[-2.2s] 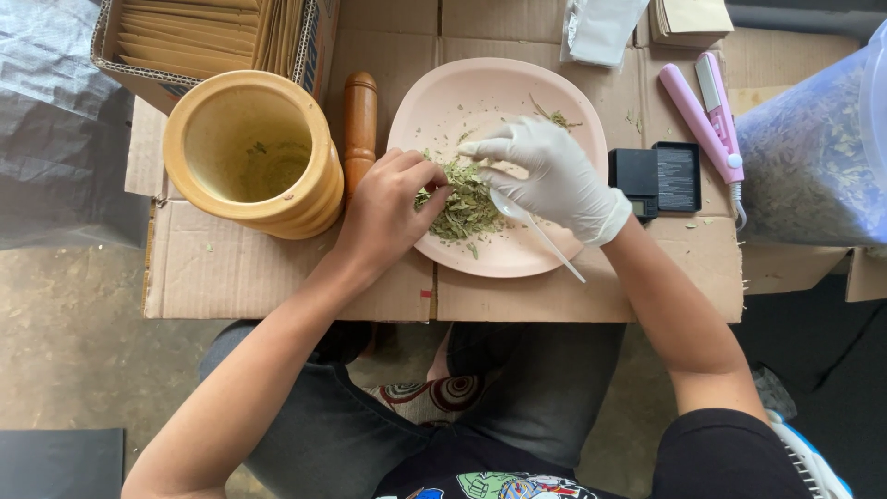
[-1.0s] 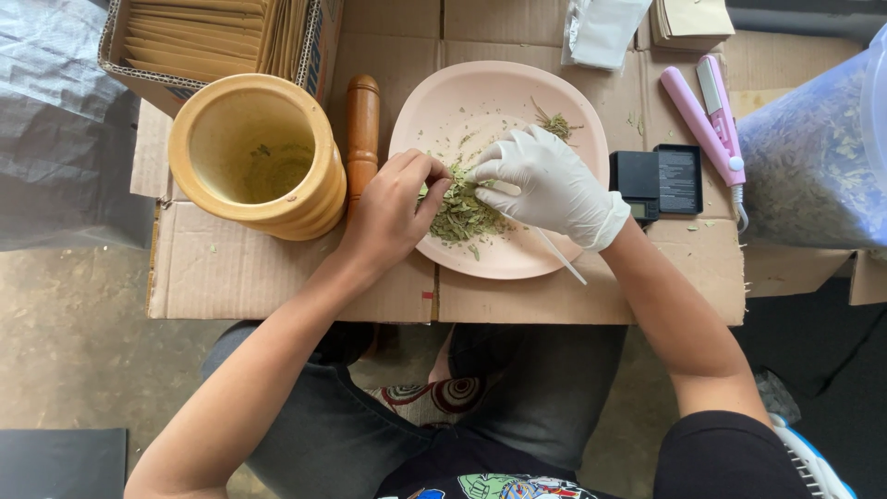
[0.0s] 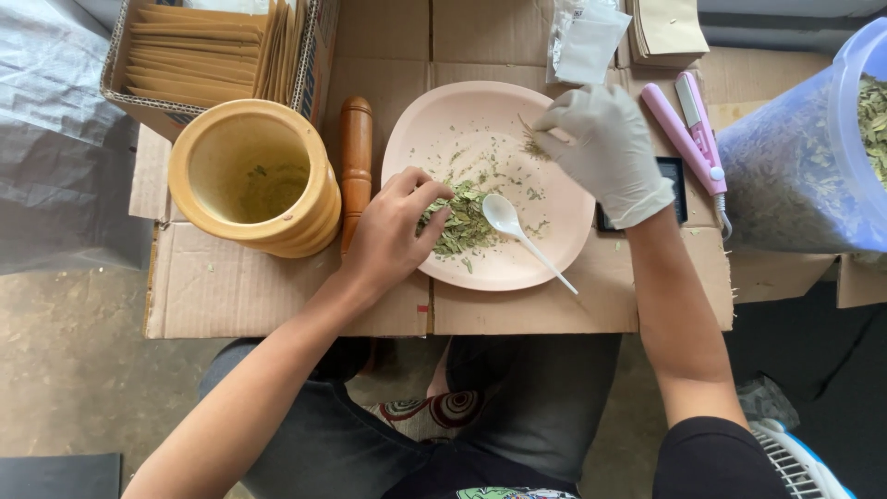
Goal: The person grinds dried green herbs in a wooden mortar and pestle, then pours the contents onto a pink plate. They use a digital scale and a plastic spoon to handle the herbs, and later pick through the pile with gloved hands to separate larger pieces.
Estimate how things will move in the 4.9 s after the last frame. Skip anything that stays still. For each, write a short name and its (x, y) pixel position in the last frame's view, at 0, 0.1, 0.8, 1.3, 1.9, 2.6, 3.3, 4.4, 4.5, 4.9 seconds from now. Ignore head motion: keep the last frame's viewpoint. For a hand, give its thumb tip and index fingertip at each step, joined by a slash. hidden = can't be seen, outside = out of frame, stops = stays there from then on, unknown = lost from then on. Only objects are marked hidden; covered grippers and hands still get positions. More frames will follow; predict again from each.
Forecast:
left hand: (448, 208)/(448, 198) (449, 210)/(448, 201) (447, 229)/(444, 209) (443, 217)/(446, 212) (439, 208)/(446, 204) (445, 204)/(449, 198) stops
right hand: (532, 132)/(536, 136) (576, 114)/(571, 125) (578, 100)/(581, 89) (467, 228)/(464, 205) (463, 194)/(465, 191) (454, 194)/(464, 194) (451, 198)/(461, 195) (453, 217)/(460, 197) (456, 210)/(465, 201) (459, 201)/(468, 201)

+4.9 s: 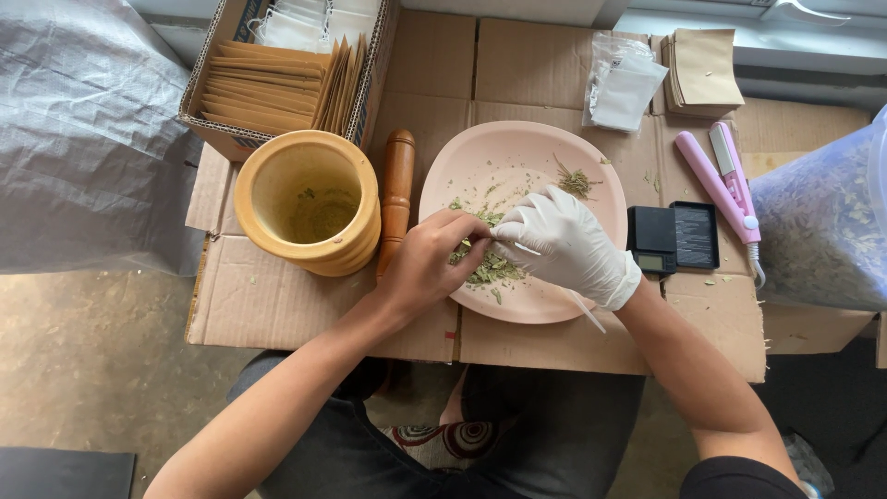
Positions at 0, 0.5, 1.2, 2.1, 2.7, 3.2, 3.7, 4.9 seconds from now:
left hand: (484, 242)/(488, 238) (479, 242)/(480, 240) (468, 226)/(467, 229) (477, 243)/(474, 239) (473, 249)/(472, 249) (474, 243)/(470, 245) (478, 246)/(475, 246) (485, 228)/(484, 230)
right hand: (496, 234)/(504, 235) (498, 234)/(505, 235) (490, 245)/(503, 243) (562, 172)/(569, 168) (562, 181)/(557, 179) (489, 248)/(489, 243) (497, 235)/(499, 237) (498, 221)/(497, 221)

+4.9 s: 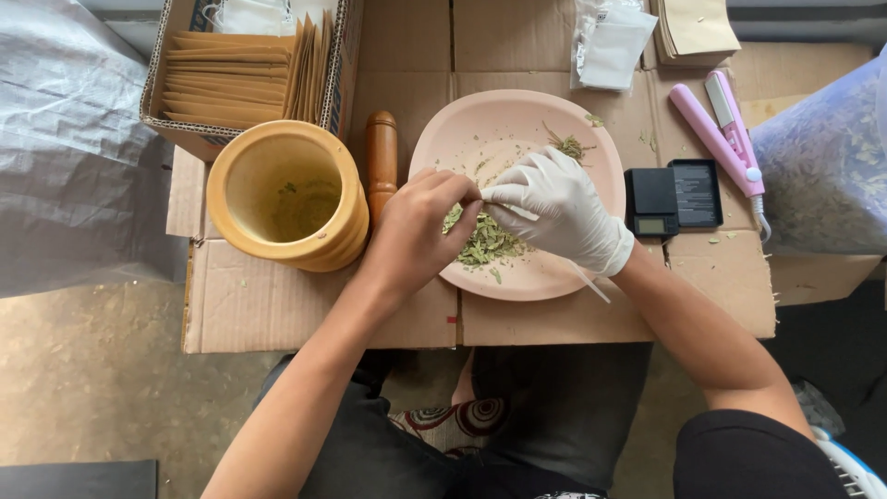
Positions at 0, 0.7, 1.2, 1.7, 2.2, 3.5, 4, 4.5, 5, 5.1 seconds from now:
small dried herb sprig: (482, 198) (469, 200) (478, 207) (482, 208) (485, 209) (571, 141) hidden hidden hidden hidden
left hand: (475, 206)/(474, 208) (463, 208)/(465, 212) (472, 213)/(474, 215) (474, 215)/(475, 216) (478, 208)/(476, 211) (482, 236)/(477, 234) (454, 215)/(458, 206) (460, 208)/(460, 207) (461, 202)/(465, 210) (452, 199)/(457, 208)
right hand: (488, 196)/(488, 197) (492, 219)/(487, 207) (486, 206)/(488, 207) (484, 206)/(492, 205) (485, 207)/(493, 208) (576, 146)/(576, 135) (571, 126)/(569, 123) (494, 202)/(497, 193) (497, 200)/(503, 194) (498, 192)/(501, 193)

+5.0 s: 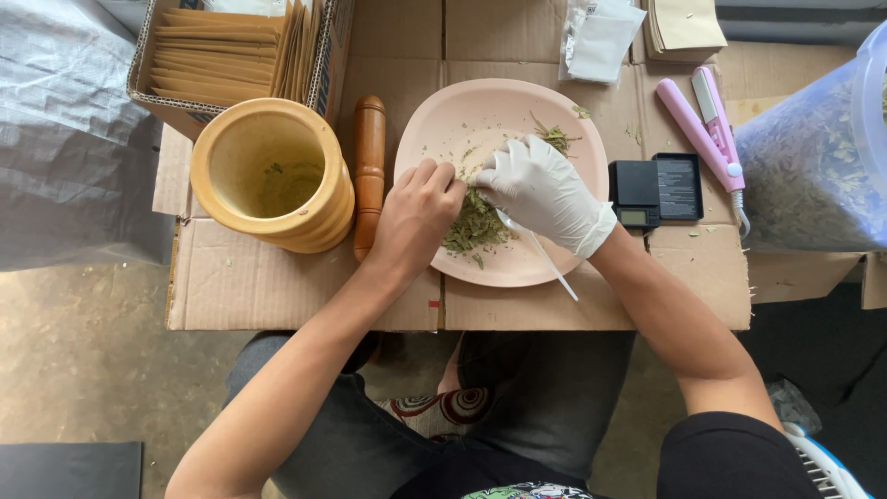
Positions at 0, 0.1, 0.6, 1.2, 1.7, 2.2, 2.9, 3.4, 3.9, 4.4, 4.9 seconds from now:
left hand: (447, 189)/(451, 197) (438, 185)/(443, 194) (440, 187)/(442, 195) (447, 193)/(456, 185) (440, 218)/(438, 204) (448, 222)/(451, 216) (439, 227)/(441, 222) (441, 218)/(442, 211) (453, 213)/(451, 207) (450, 208)/(444, 214) (449, 205)/(445, 214)
right hand: (483, 188)/(489, 182) (483, 180)/(487, 180) (471, 187)/(480, 182) (526, 150)/(529, 142) (550, 125)/(552, 124) (484, 221)/(488, 214) (472, 216)/(468, 208) (473, 201)/(471, 200) stops

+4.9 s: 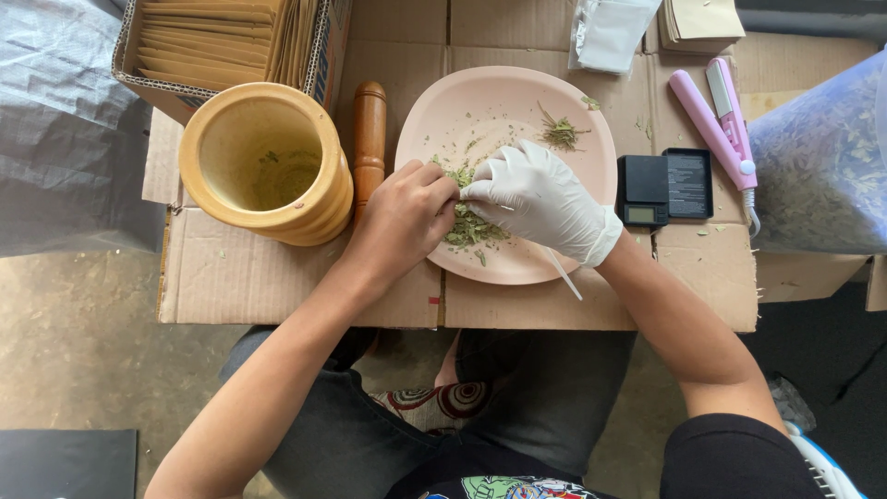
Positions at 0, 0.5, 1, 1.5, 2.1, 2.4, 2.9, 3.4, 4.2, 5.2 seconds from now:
left hand: (452, 199)/(448, 207) (440, 198)/(439, 205) (445, 200)/(442, 207) (444, 204)/(447, 184) (445, 213)/(442, 187) (441, 214)/(442, 203) (440, 198)/(440, 182) (426, 199)/(438, 194) (438, 212)/(440, 216) (432, 193)/(441, 188)
right hand: (476, 195)/(469, 192) (475, 201)/(472, 195) (471, 192)/(476, 190) (496, 171)/(501, 169) (573, 85)/(573, 85) (477, 206)/(476, 192) (489, 170)/(479, 169) (478, 213)/(474, 204) (471, 200)/(482, 201) (498, 167)/(491, 168)

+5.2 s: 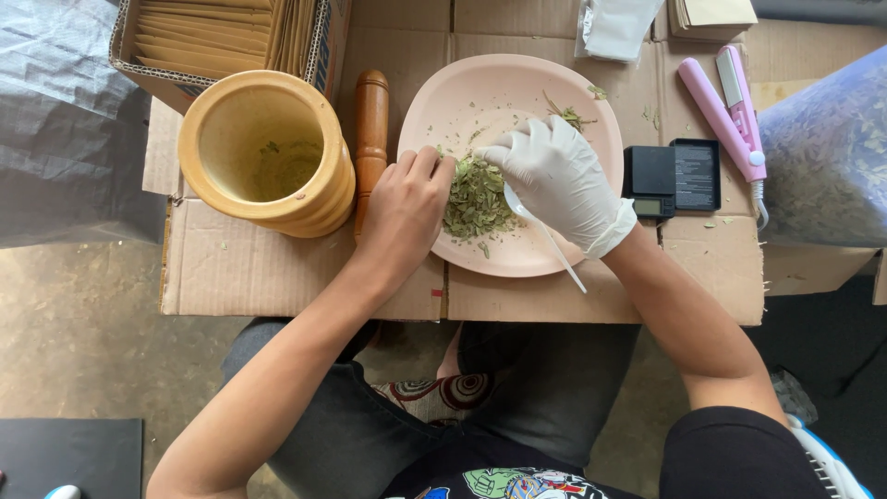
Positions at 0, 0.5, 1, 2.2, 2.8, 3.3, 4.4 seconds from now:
left hand: (436, 185)/(446, 179) (448, 185)/(451, 187) (444, 180)/(443, 181) (463, 179)/(465, 181) (480, 193)/(475, 181) (472, 190)/(473, 186) (473, 200)/(476, 180)
right hand: (504, 157)/(497, 159) (491, 177)/(493, 171) (496, 157)/(492, 162) (477, 182)/(464, 154) (477, 177)/(469, 145) (481, 174)/(471, 145) (498, 198)/(493, 177)

